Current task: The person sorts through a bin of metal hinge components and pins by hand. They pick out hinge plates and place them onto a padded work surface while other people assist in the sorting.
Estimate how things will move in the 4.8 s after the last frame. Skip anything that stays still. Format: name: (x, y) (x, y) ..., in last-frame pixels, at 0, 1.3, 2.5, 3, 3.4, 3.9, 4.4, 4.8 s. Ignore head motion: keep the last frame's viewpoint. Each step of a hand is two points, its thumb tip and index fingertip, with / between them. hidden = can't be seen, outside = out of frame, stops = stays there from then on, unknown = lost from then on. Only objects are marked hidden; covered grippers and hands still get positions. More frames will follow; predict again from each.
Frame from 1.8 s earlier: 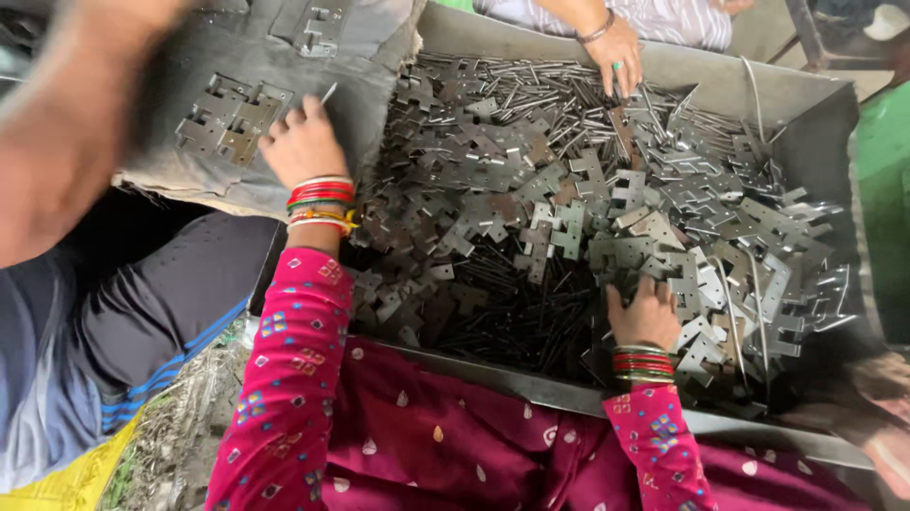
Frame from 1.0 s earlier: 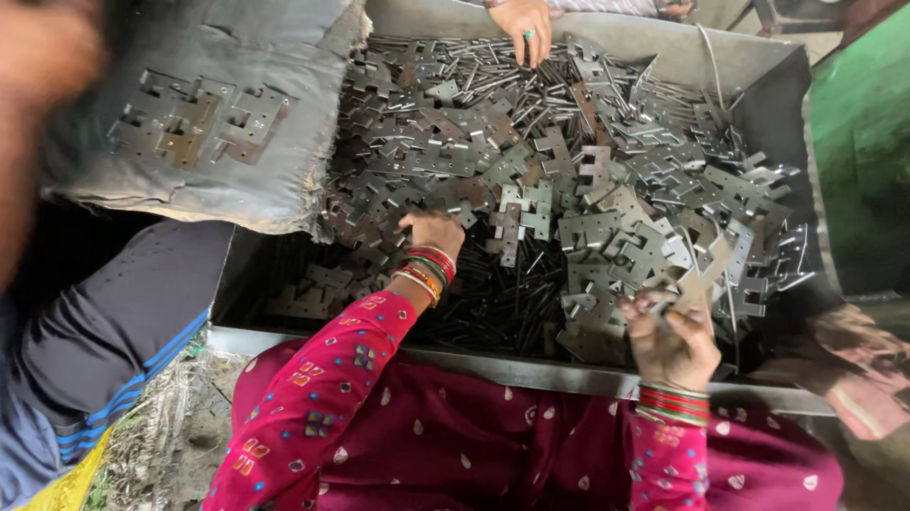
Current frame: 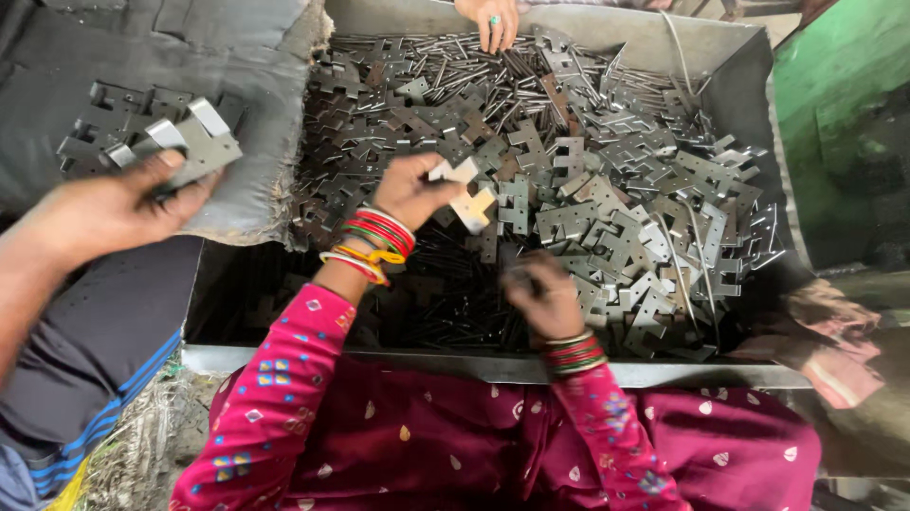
notched steel hinge plate: (518, 270) (382, 121) (213, 117) hidden hidden hidden hidden hidden
shiny hinge plate: (464, 194) (377, 125) (204, 120) hidden hidden hidden hidden hidden
dark hinge plate: hidden (608, 303) (564, 277) (475, 286) (575, 303) (509, 211) (203, 124) (203, 140)
rust-tinged hinge plate: hidden hidden hidden (484, 188) (512, 219) (501, 215) (190, 129) (187, 142)
left hand: (459, 187)/(457, 175) (358, 152)/(361, 140) (449, 269)/(446, 266) (450, 185)/(458, 157) (506, 237)/(512, 210) (484, 243)/(481, 213) (206, 136)/(190, 114) (469, 222)/(472, 213)
right hand: (512, 288)/(515, 272) (583, 296)/(600, 292) (549, 288)/(549, 278) (484, 293)/(480, 281) (596, 275)/(574, 273) (560, 298)/(584, 280) (567, 305)/(586, 284) (606, 305)/(621, 294)

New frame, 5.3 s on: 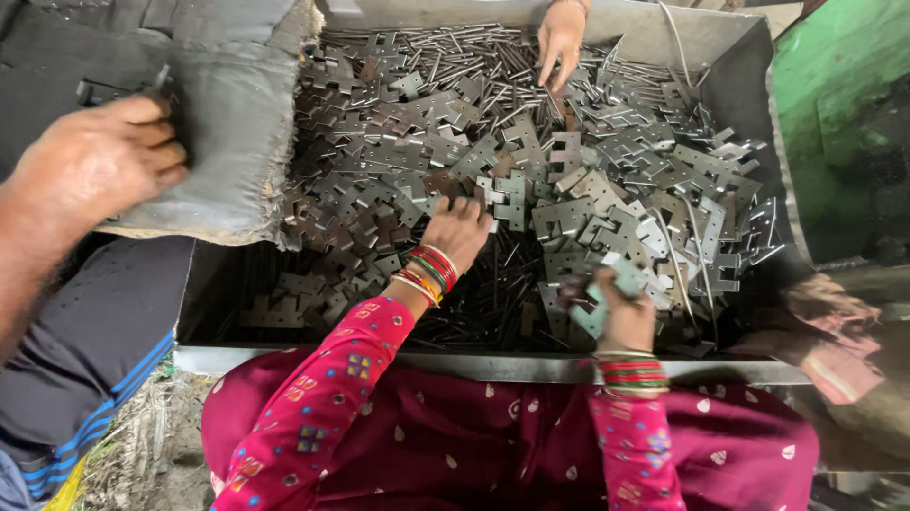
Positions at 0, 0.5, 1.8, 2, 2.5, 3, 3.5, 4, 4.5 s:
notched steel hinge plate: (609, 291) (528, 270) (184, 91) (187, 104) (197, 137) stops
rust-brown hinge plate: hidden (497, 217) (178, 103) (181, 116) (188, 149) stops
grey hinge plate: hidden hidden hidden (579, 287) (650, 269) (531, 282) (618, 288) (541, 279) (544, 323)
pale steel hinge plate: hidden hidden (497, 212) (497, 212) (497, 212) (503, 196) (472, 245) (531, 276) (541, 320)
left hand: (477, 235)/(479, 221) (494, 198)/(487, 193) (194, 122)/(178, 111) (240, 127)/(217, 107) (478, 234)/(479, 212) (504, 210)/(501, 200) (462, 217)/(470, 203) (511, 282)/(515, 257) (455, 281)/(443, 274)
right hand: (600, 277)/(593, 273) (522, 281)/(537, 271) (548, 287)/(568, 265) (565, 280)/(578, 268) (690, 295)/(685, 266) (533, 292)/(531, 280) (596, 281)/(594, 276) (529, 281)/(525, 272) (549, 295)/(540, 287)

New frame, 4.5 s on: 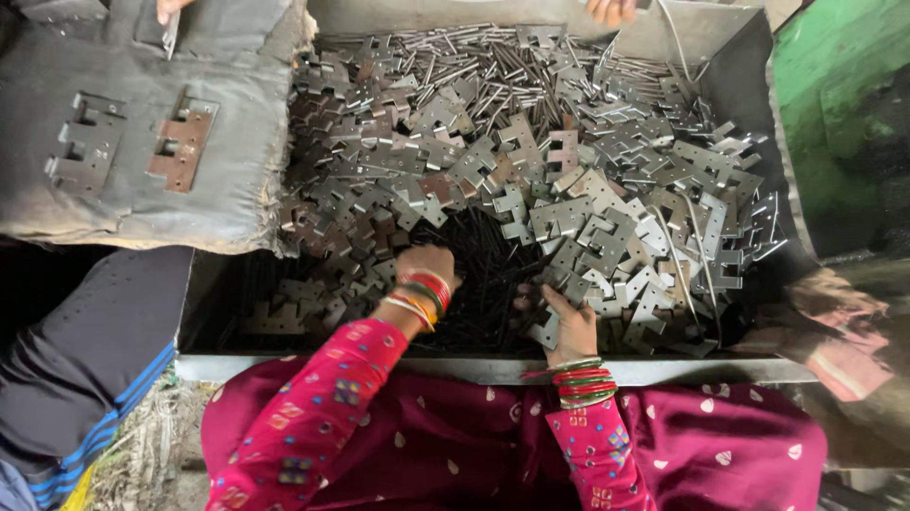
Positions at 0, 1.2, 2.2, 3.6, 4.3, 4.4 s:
grey hinge plate: (542, 318) (500, 224) (134, 140) hidden hidden hidden
pale steel hinge plate: (539, 315) (496, 228) (121, 144) hidden hidden hidden
dark hinge plate: hidden hidden (604, 318) (558, 305) (573, 313) (563, 313)
shiny hinge plate: hidden hidden hidden (444, 232) (485, 210) (496, 217)
left hand: (453, 277)/(441, 270) (474, 245)/(475, 227) (364, 166)/(352, 164) (428, 235)/(429, 232) (478, 214)/(478, 204) (489, 221)/(490, 213)
right hand: (547, 289)/(538, 281) (557, 298)/(581, 289) (587, 309)/(600, 301) (559, 283)/(559, 276) (598, 282)/(581, 283) (582, 284)/(566, 280)

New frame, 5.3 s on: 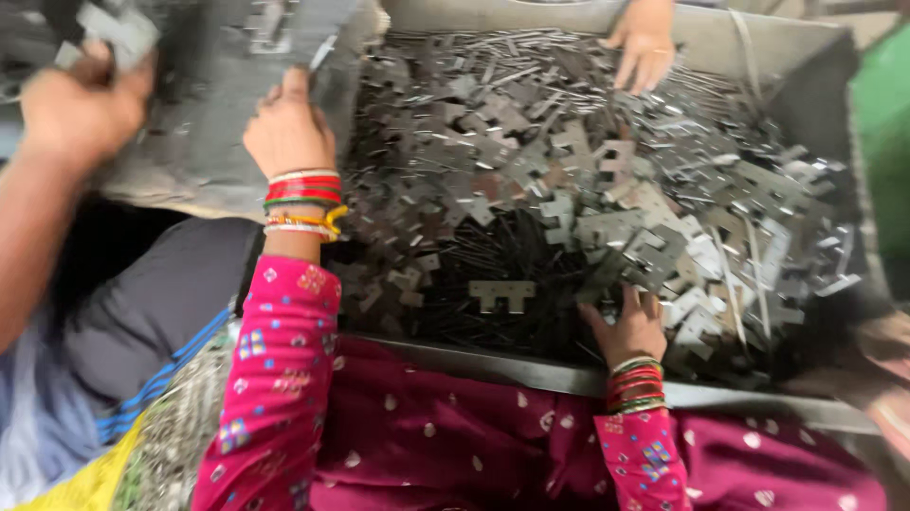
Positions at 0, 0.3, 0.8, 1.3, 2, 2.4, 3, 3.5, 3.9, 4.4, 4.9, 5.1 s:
dark hinge plate: (317, 60) (276, 92) (265, 103) hidden hidden hidden hidden hidden hidden hidden hidden hidden
shiny hinge plate: (311, 67) (267, 93) (254, 105) hidden hidden hidden hidden hidden hidden hidden hidden hidden
olive-grey hinge plate: (502, 295) (502, 295) (514, 296) (537, 250) (533, 194) (578, 298) (216, 101) (221, 136) stops
notched steel hinge plate: hidden hidden (659, 270) (616, 287) (651, 288) (584, 296) (226, 91) (232, 126) stops
bright steel hinge plate: hidden hidden hidden hidden hidden hidden hidden (662, 311) (763, 287) (500, 300) (507, 295) (620, 278)
left hand: (309, 110)/(302, 86) (294, 111)/(266, 86) (501, 280)/(499, 280) (518, 252)/(520, 241) (531, 188)/(527, 188) (581, 309)/(562, 277) (224, 112)/(218, 94) (464, 250)/(459, 237) (436, 262)/(432, 255) (428, 275)/(420, 268) (461, 232)/(462, 229) (476, 234)/(486, 211)
right hand: (584, 309)/(626, 288) (577, 313)/(620, 291) (678, 285)/(693, 265) (623, 279)/(616, 266) (622, 280)/(627, 278) (611, 280)/(583, 276) (586, 338)/(615, 316) (677, 307)/(680, 305) (742, 335)/(762, 309) (503, 309)/(497, 292) (504, 308)/(506, 294) (587, 287)/(592, 276)

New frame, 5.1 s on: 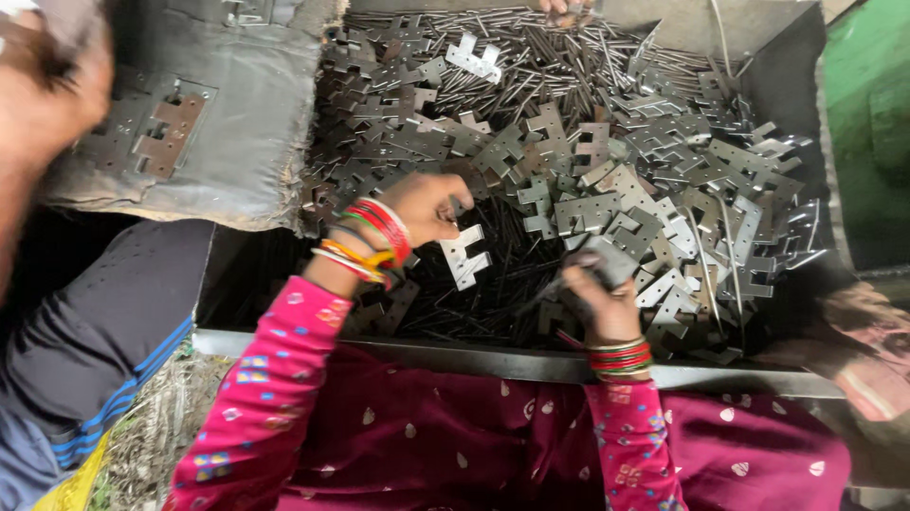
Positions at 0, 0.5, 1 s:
bright steel hinge plate: (603, 265) (556, 288) (535, 260)
shiny hinge plate: (464, 255) (509, 254) (525, 270)
left hand: (456, 227)/(465, 203) (524, 234)/(495, 213) (525, 260)/(542, 247)
right hand: (571, 275)/(575, 264) (578, 266)/(553, 258) (672, 294)/(706, 284)

